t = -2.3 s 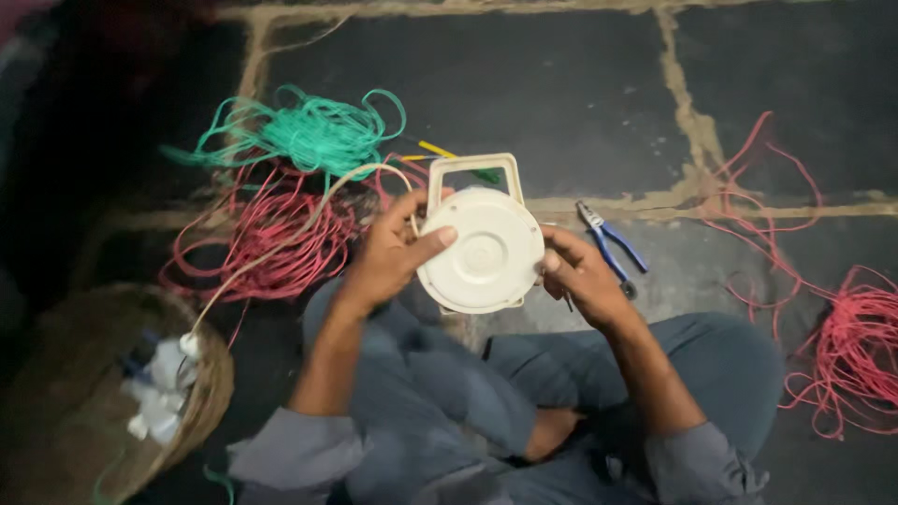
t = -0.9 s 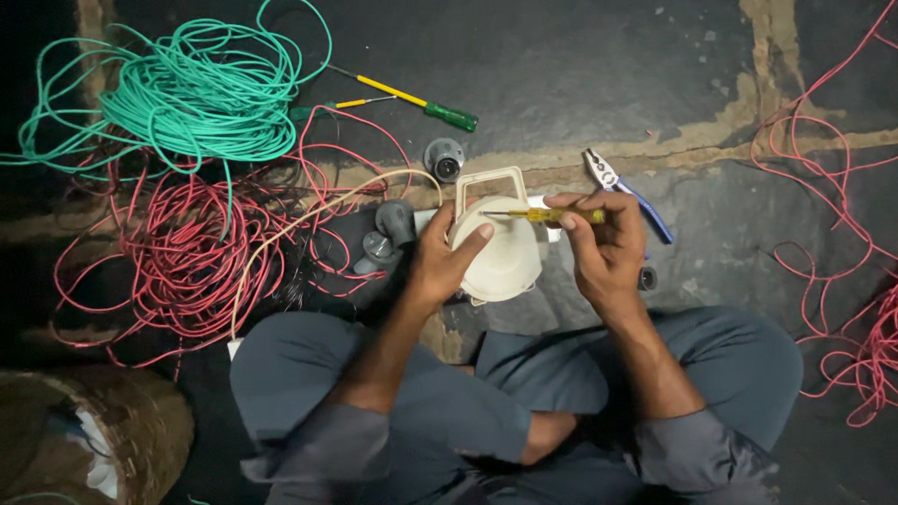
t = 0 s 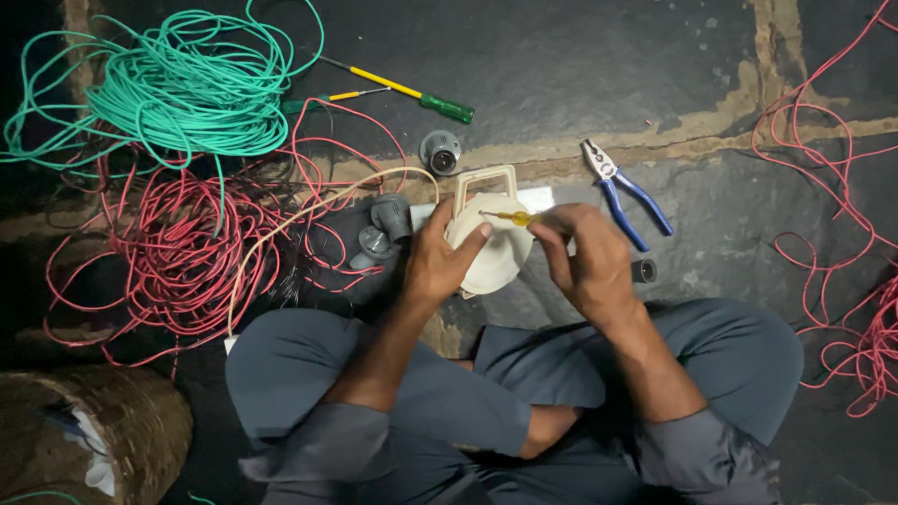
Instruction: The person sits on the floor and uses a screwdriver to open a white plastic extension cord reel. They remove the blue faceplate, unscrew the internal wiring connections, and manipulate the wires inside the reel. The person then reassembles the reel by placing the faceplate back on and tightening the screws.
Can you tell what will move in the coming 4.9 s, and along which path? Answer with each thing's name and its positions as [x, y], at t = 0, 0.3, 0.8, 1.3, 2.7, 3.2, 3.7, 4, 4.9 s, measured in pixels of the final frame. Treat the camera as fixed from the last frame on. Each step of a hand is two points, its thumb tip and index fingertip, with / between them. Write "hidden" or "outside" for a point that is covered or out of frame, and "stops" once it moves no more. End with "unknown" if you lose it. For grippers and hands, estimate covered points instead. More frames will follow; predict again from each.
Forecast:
right hand: [539, 227]/[552, 218] [545, 253]/[533, 233] [542, 227]/[560, 217] [531, 231]/[542, 224] [529, 237]/[543, 234] [526, 239]/[538, 227] [530, 239]/[540, 230] [526, 249]/[526, 233] [530, 248]/[530, 225]

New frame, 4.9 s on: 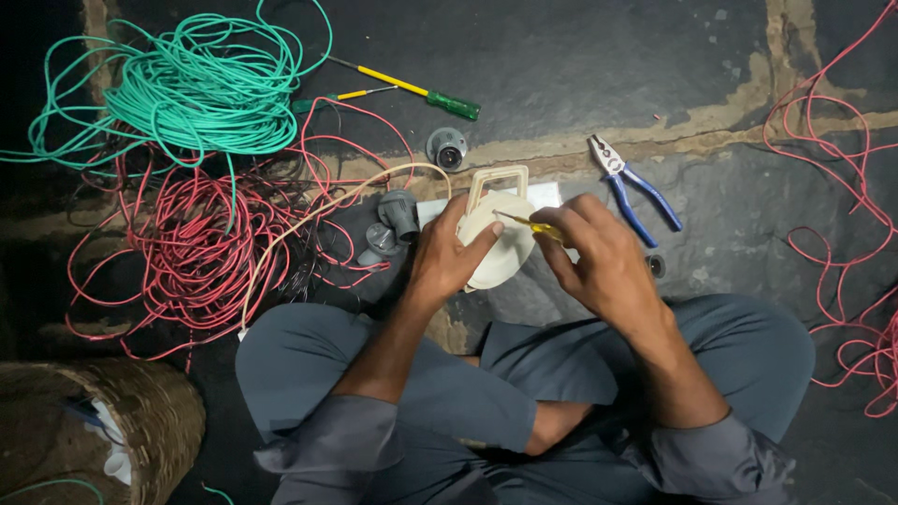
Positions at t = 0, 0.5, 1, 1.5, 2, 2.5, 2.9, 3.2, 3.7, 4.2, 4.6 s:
white round extension reel with blue socket face: [498, 241] [497, 241] [495, 239] [496, 239] [491, 232] [473, 218] stops
white plastic reel frame with handle: [498, 188] [497, 187] [496, 185] [497, 185] [485, 177] [451, 159] [455, 160] [459, 161] [464, 166] stops
small translucent yellow screwdriver: [540, 227] [539, 228] [541, 226] [542, 227] [548, 220] [577, 212] [570, 210] [563, 211] [558, 216] [558, 215] [551, 215]
left hand: [497, 229]/[480, 195] [496, 227]/[480, 193] [495, 226]/[477, 189] [495, 226]/[478, 192] [486, 217]/[473, 183] [449, 194]/[440, 170] [455, 198]/[446, 172] [460, 200]/[448, 174] [468, 205]/[451, 177] stops
right hand: [541, 242]/[541, 218] [539, 238]/[538, 218] [543, 242]/[541, 215] [544, 241]/[541, 213] [557, 236]/[560, 210] [587, 220]/[581, 199] [574, 219]/[576, 197] [566, 224]/[568, 201] [561, 234]/[555, 207] [563, 234]/[557, 204] [556, 237]/[549, 209]

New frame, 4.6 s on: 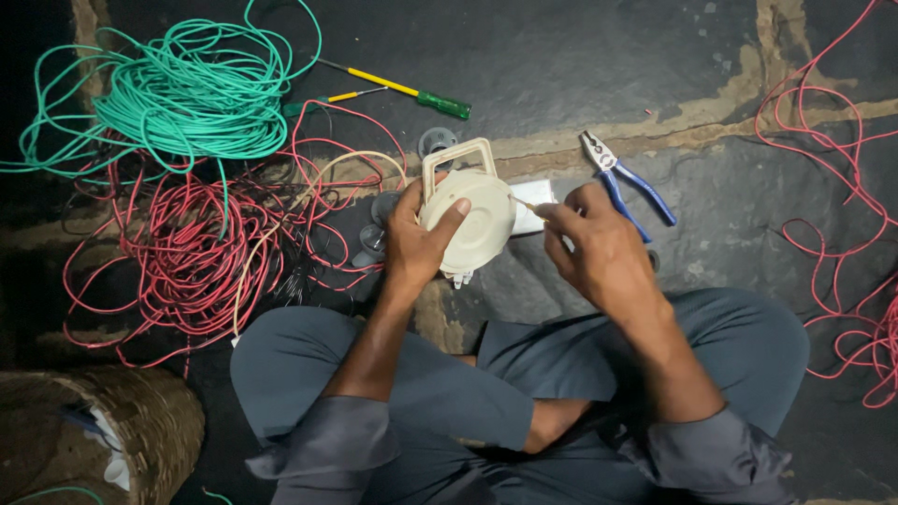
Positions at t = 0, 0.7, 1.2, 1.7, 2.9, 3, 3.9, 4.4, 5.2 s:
white round extension reel with blue socket face: [470, 220] [469, 222] [471, 224] [472, 223] [469, 221] [469, 221] [463, 210] [429, 184] [441, 185]
white plastic reel frame with handle: [459, 167] [458, 167] [460, 170] [461, 168] [458, 167] [457, 167] [440, 154] [377, 154] [394, 150]
small translucent yellow screwdriver: [543, 212] [547, 214] [540, 211] [546, 218] [547, 212] [549, 214] [564, 202] [536, 221] [531, 218]
left hand: [465, 205]/[447, 177] [464, 205]/[446, 179] [466, 207]/[452, 180] [467, 206]/[451, 179] [465, 205]/[449, 179] [464, 205]/[447, 179] [446, 194]/[422, 162] [381, 174]/[384, 157] [416, 181]/[412, 162]
right hand: [548, 234]/[541, 206] [539, 230]/[552, 207] [547, 231]/[540, 209] [545, 232]/[542, 210] [552, 218]/[561, 198] [559, 216]/[563, 200] [561, 216]/[562, 189] [551, 230]/[542, 209] [539, 228]/[532, 208]

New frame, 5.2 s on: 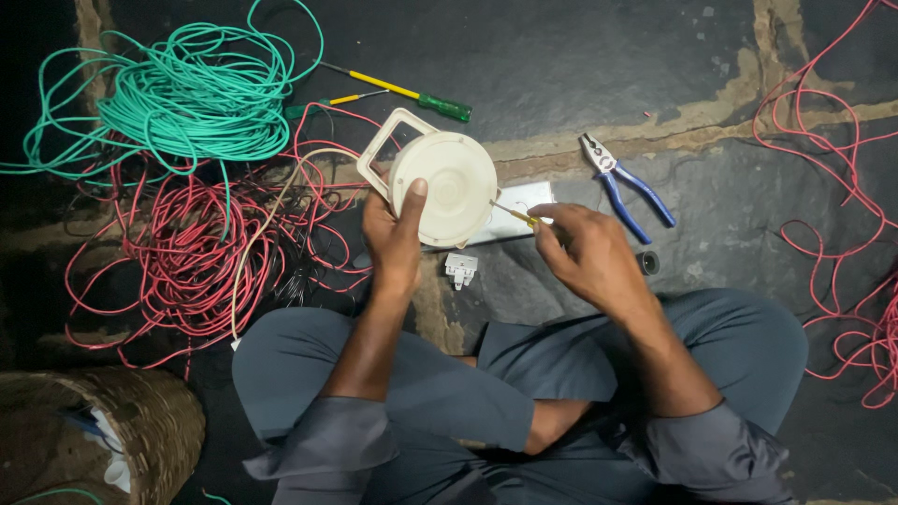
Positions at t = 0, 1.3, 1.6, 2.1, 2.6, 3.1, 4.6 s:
white plastic reel frame with handle: [398, 153] [415, 151] [414, 152] [416, 153] stops
small translucent yellow screwdriver: [533, 220] [529, 227] [529, 224] [532, 224] [533, 223] [535, 224] [493, 257]
left hand: [420, 183]/[416, 166] [433, 190]/[418, 165] stops
right hand: [541, 230]/[534, 210] [529, 250]/[525, 215] [537, 234]/[536, 213] [541, 222]/[547, 206] [537, 231]/[544, 210] [528, 242]/[541, 216] [498, 274]/[491, 248]

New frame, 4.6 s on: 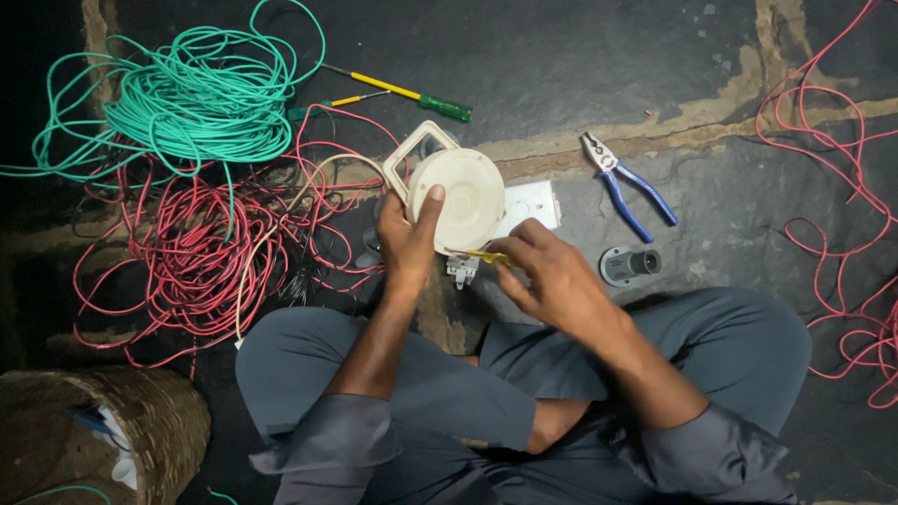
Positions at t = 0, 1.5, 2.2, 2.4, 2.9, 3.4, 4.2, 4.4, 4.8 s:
white plastic reel frame with handle: [421, 159] [441, 162] stops
small translucent yellow screwdriver: [492, 257] [481, 264] [483, 263] [482, 262] [483, 263] [472, 265] [474, 263] [484, 265] [474, 266]
left hand: [438, 190]/[425, 178] [454, 198]/[437, 184] [450, 197]/[436, 183] [451, 196]/[437, 184] [448, 196]/[434, 183] [451, 199]/[438, 186] stops
right hand: [497, 273]/[490, 248] [488, 277]/[498, 266] [491, 279]/[493, 261] [488, 279]/[490, 260] [487, 280]/[489, 259] [492, 293]/[476, 266] [491, 290]/[478, 263] [486, 280]/[495, 259] [487, 294]/[482, 269]

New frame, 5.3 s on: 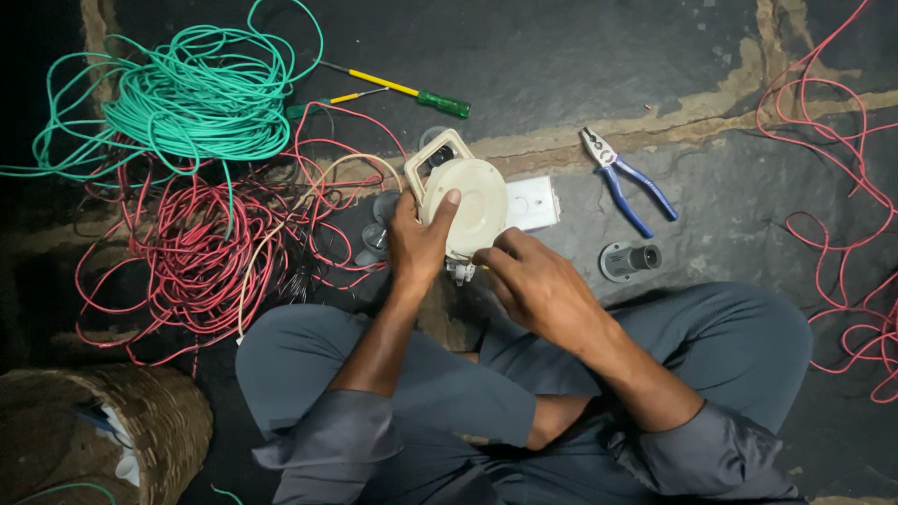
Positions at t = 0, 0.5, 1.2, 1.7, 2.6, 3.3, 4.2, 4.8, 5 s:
white round extension reel with blue socket face: [466, 208] [465, 207] [467, 208] [459, 198] [488, 223] [491, 213] [499, 210] [543, 178] [546, 171]
white plastic reel frame with handle: [439, 160] [439, 160] [442, 161] [422, 150] [466, 183] [458, 197] [430, 215] [435, 224] [423, 224]
small translucent yellow screwdriver: [478, 262] [482, 265] [485, 262] [575, 213] [513, 222] [517, 225] [558, 198] [611, 157] [613, 157]
left hand: [454, 195]/[436, 182] [453, 195]/[437, 180] [455, 196]/[437, 181] [434, 184]/[426, 165] [447, 194]/[468, 191] [449, 189]/[461, 202] [461, 189]/[405, 139] [423, 194]/[415, 161] [409, 194]/[404, 165]
right hand: [491, 284]/[480, 255] [488, 282]/[479, 259] [491, 279]/[482, 252] [565, 221]/[570, 210] [479, 271]/[518, 176] [472, 264]/[515, 191] [523, 219]/[531, 185] [586, 172]/[576, 158] [589, 169]/[578, 149]

